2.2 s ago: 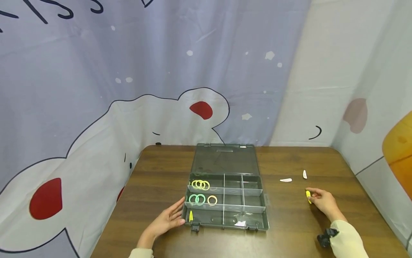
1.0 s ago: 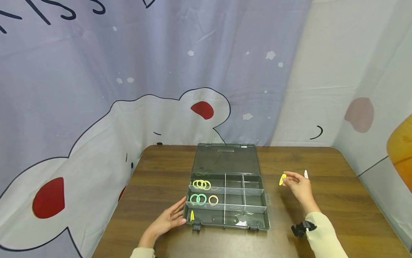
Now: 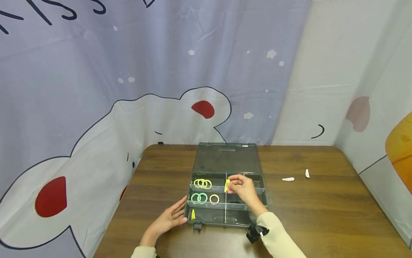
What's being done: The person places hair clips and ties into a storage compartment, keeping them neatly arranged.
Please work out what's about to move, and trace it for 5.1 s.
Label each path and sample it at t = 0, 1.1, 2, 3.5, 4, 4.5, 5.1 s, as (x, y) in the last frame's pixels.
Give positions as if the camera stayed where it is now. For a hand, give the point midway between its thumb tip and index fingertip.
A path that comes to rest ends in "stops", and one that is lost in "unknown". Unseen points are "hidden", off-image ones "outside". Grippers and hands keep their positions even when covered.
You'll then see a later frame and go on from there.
yellow hair clip: (227, 185) (197, 204) (197, 213) stops
right hand: (225, 181) (196, 200) (196, 210) (223, 182) (256, 162) (277, 161) (287, 174)

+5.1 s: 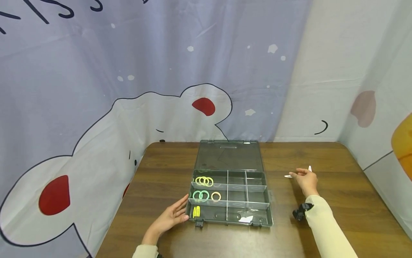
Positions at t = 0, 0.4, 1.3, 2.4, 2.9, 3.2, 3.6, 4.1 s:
white hair clip: (290, 176) (290, 175) (292, 176) (280, 169) (260, 171) (243, 179) (221, 194) (205, 205)
right hand: (290, 172) (290, 175) (292, 175) (278, 169) (257, 167) (239, 175) (219, 190) (205, 203)

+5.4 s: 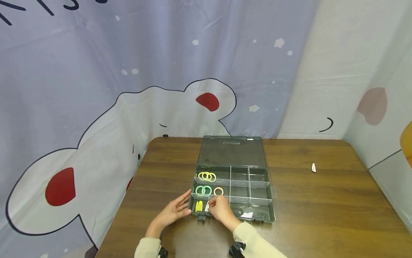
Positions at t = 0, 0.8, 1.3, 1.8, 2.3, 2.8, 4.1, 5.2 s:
white hair clip: (313, 168) (313, 168) (313, 168) (313, 168) (313, 168) (314, 167) (314, 167) (287, 159)
right hand: (208, 205) (219, 187) (261, 160) (298, 149) (312, 161) (313, 165) (312, 164) (284, 157)

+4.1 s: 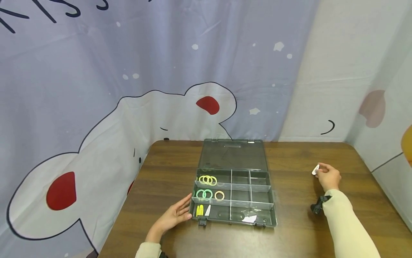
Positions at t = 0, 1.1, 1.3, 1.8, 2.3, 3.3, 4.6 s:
white hair clip: (315, 170) (287, 162) (281, 162) (257, 172) (232, 186) (211, 205) (211, 212)
right hand: (314, 167) (285, 160) (278, 160) (255, 169) (231, 182) (211, 201) (210, 207)

